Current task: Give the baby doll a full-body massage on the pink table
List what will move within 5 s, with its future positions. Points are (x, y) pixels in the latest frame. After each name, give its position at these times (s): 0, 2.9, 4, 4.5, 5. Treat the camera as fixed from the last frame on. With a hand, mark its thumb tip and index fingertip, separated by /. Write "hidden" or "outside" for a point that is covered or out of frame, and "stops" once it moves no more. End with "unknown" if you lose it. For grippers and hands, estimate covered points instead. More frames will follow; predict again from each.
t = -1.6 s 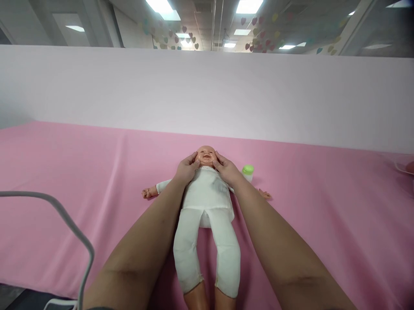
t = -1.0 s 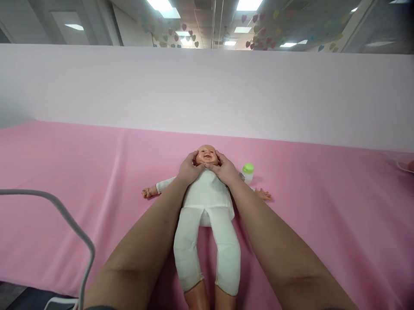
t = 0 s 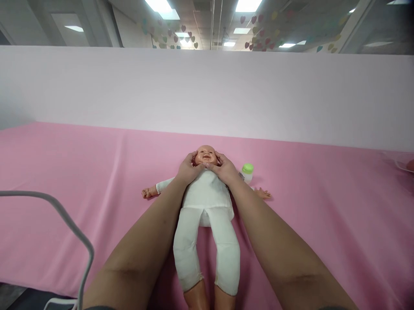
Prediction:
left hand: (205, 163)/(198, 152) (200, 158)/(197, 153) (248, 171)/(243, 168) (248, 172)/(242, 171) unknown
right hand: (206, 164)/(213, 151) (213, 162)/(213, 152) (253, 167)/(256, 161) (250, 169)/(251, 168) (251, 173)/(252, 161)

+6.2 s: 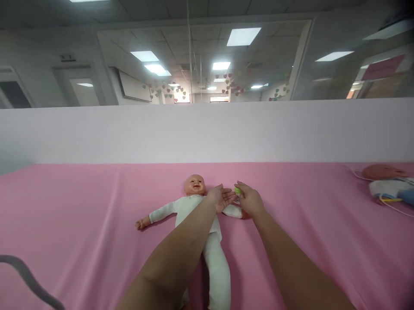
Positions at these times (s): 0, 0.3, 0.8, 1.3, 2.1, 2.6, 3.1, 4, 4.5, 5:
left hand: (222, 185)/(231, 189) (213, 184)/(223, 189) (174, 197)/(191, 196) (171, 196)/(192, 195) (166, 194)/(191, 194) (158, 193)/(184, 192) (171, 195)/(197, 197) (192, 221)/(191, 204) (200, 235)/(203, 215) (195, 211)/(199, 200)
right hand: (242, 195)/(234, 185) (236, 191)/(231, 182) (170, 243)/(175, 208) (160, 265)/(169, 216) (161, 276)/(166, 222) (172, 261)/(175, 213) (171, 251)/(175, 209) (195, 229)/(192, 205) (207, 212)/(208, 199) (206, 215)/(206, 199)

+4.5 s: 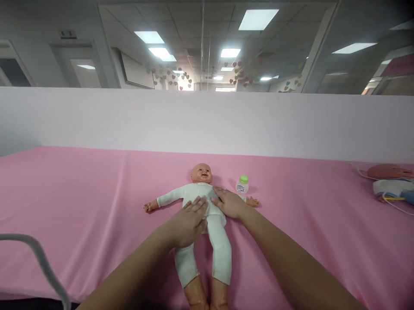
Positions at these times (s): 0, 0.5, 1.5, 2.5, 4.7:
left hand: (205, 219)/(208, 201) (200, 197)/(204, 188) (192, 202)/(195, 190) (204, 203)/(208, 192) (204, 204)/(204, 189)

